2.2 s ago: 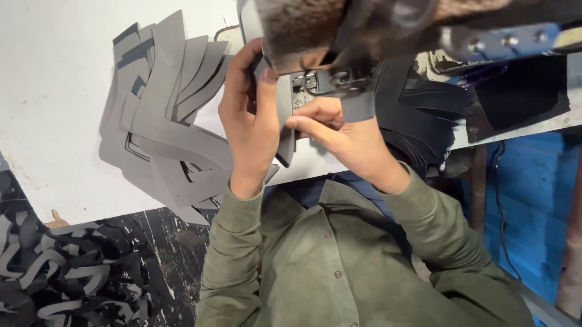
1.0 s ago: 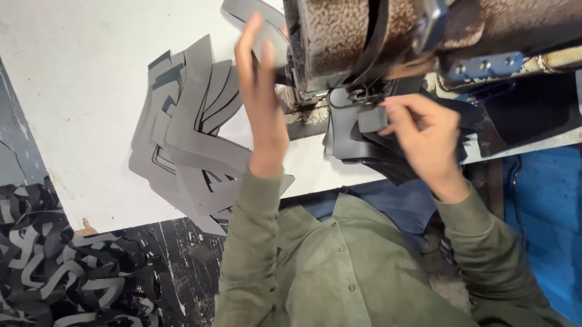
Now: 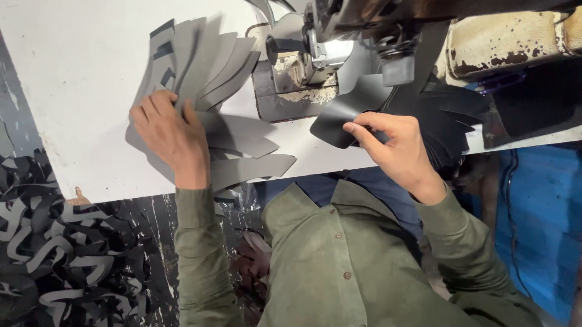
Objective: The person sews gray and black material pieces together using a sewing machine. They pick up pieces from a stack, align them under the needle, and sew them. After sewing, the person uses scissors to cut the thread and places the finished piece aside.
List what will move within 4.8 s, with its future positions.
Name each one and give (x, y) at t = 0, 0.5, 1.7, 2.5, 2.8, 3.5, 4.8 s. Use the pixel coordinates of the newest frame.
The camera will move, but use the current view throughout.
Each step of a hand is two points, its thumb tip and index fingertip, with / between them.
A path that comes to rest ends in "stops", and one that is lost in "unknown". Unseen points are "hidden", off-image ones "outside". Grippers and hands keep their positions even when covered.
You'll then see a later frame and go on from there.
gray V-shaped material piece: (189, 95) (271, 130) (300, 164) (290, 157) (293, 157) (301, 117) (298, 84)
black V-shaped material piece: (346, 114) (283, 160) hidden hidden hidden hidden hidden
left hand: (193, 107)/(170, 99) (266, 151)/(268, 141) (300, 105)/(299, 83) (306, 85)/(297, 56) (309, 84)/(295, 53) (313, 129)/(296, 100) (297, 95)/(292, 66)
right hand: (351, 129)/(352, 127) (286, 159)/(284, 152) (307, 188)/(307, 185) (303, 167)/(300, 162) (313, 159)/(310, 154) (327, 111)/(329, 102) (323, 104)/(316, 107)

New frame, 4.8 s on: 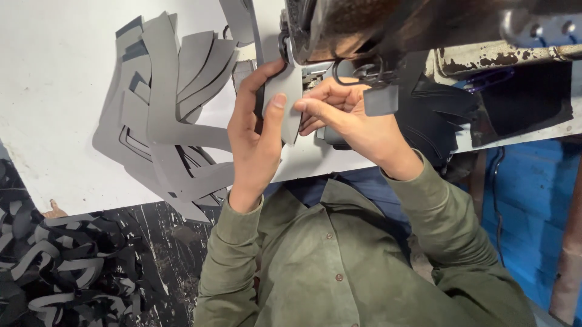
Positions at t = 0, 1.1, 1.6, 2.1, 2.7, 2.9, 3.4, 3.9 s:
gray V-shaped material piece: (282, 84) (254, 25) (254, 25) hidden hidden hidden hidden hidden
gray V-shaped material piece: (164, 129) (164, 129) (140, 122) (270, 167) (283, 178) (281, 179) (274, 172) (294, 147)
black V-shaped material piece: hidden (409, 112) (417, 94) (315, 168) hidden hidden hidden hidden
left hand: (279, 97)/(273, 66) (188, 110)/(155, 93) (154, 114)/(137, 106) (256, 147)/(265, 141) (279, 122)/(282, 86) (285, 111)/(286, 89) (286, 85)/(275, 60) (288, 93)/(272, 63)
right hand: (307, 105)/(300, 108) (401, 101)/(417, 100) (430, 93)/(434, 91) (292, 165)/(290, 157) (297, 193)/(297, 189) (289, 189)/(292, 188) (297, 171)/(292, 166) (310, 137)/(305, 132)

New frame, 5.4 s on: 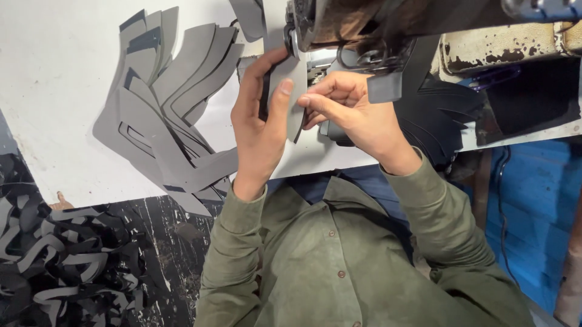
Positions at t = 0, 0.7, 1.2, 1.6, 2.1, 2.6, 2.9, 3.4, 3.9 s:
gray V-shaped material piece: (286, 77) outside (258, 19) (258, 19) (258, 19) hidden hidden hidden hidden
gray V-shaped material piece: (184, 173) (184, 173) (184, 173) (190, 138) (179, 153) (203, 191) (267, 183) (293, 212) (284, 198)
black V-shaped material piece: hidden hidden (418, 99) (420, 100) (430, 96) (364, 119) (318, 135) (271, 178) hidden
left hand: (285, 84)/(276, 59) (283, 33)/(282, 23) (218, 139)/(197, 121) (201, 149)/(167, 135) (180, 145)/(160, 133) (205, 173)/(214, 165) (253, 168)/(256, 157) (254, 134)/(282, 125) (270, 121)/(287, 88)
right hand: (310, 100)/(306, 102) (329, 73)/(320, 68) (400, 113)/(425, 99) (403, 109)/(425, 97) (437, 96)/(450, 88) (371, 130)/(372, 128) (324, 157)/(322, 153) (308, 204)/(312, 198) (306, 195)/(303, 189)

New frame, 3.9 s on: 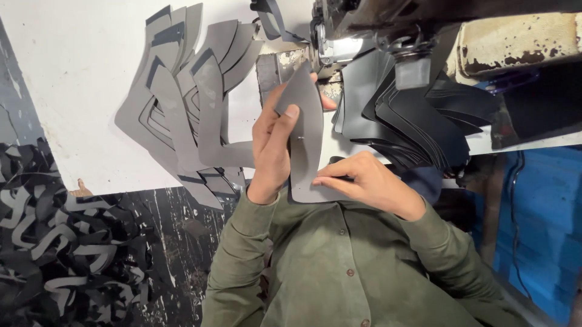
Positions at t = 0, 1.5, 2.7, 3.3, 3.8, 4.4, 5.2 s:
gray V-shaped material piece: (306, 173) (302, 138) (331, 49) (323, 40) (306, 41) outside hidden
left hand: (290, 107)/(308, 77) (313, 79)/(302, 45) (305, 59)/(300, 39) (303, 67)/(294, 43) (309, 75)/(302, 49) (296, 28)/(301, 2) (262, 83)/(249, 49)
right hand: (319, 185)/(316, 180) (320, 143)/(316, 138) (347, 77)/(364, 72) (327, 97)/(317, 96) (328, 80)/(322, 83) (400, 84)/(394, 79) (423, 99)/(444, 94)

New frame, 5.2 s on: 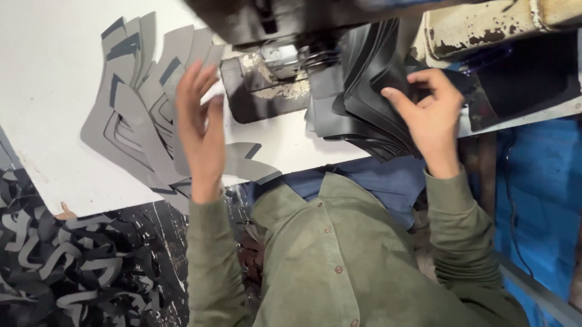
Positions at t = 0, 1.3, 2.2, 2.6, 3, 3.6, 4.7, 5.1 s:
gray V-shaped material piece: (227, 162) (227, 162) (203, 144) (237, 141) (260, 161) (264, 176) (248, 157) (264, 147)
black V-shaped material piece: (391, 86) (363, 90) (338, 103) (269, 150) hidden hidden hidden hidden
left hand: (216, 100)/(196, 68) (247, 35)/(245, 21) (195, 146)/(181, 144) (218, 157)/(225, 152) (246, 136)/(251, 152) (231, 117)/(245, 86) (242, 70)/(226, 46) (247, 83)/(223, 48)
right hand: (386, 93)/(407, 85) (368, 90)/(377, 95) (352, 108)/(353, 107) (261, 150)/(263, 146) (271, 173)/(275, 167) (284, 193)/(286, 187) (262, 157)/(261, 153) (273, 135)/(271, 133)

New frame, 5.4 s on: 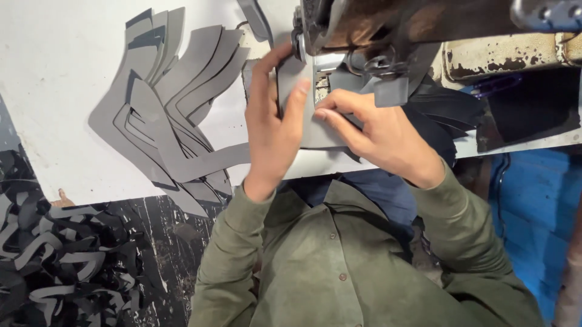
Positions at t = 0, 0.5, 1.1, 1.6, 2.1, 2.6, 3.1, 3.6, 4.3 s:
gray V-shaped material piece: (307, 127) (303, 78) (299, 67) (300, 74) (284, 36) (272, 29) hidden hidden hidden
gray V-shaped material piece: (180, 166) (180, 166) (180, 166) (180, 166) (180, 166) (172, 176) (281, 156) (310, 191) (299, 184)
black V-shaped material piece: hidden hidden hidden (402, 109) (388, 103) (404, 100) (323, 148) (297, 178) hidden
left hand: (302, 83)/(285, 50) (306, 87)/(293, 60) (301, 78)/(291, 58) (298, 90)/(293, 63) (302, 38)/(295, 25) (186, 160)/(156, 163) (268, 162)/(267, 149) (290, 132)/(304, 124) (309, 109)/(310, 83)
right hand: (326, 118)/(321, 114) (348, 80)/(358, 73) (321, 117)/(312, 117) (323, 92)/(315, 97) (397, 89)/(398, 85) (414, 102)/(421, 100) (329, 146)/(330, 143) (338, 186)/(337, 178) (306, 187)/(306, 185)

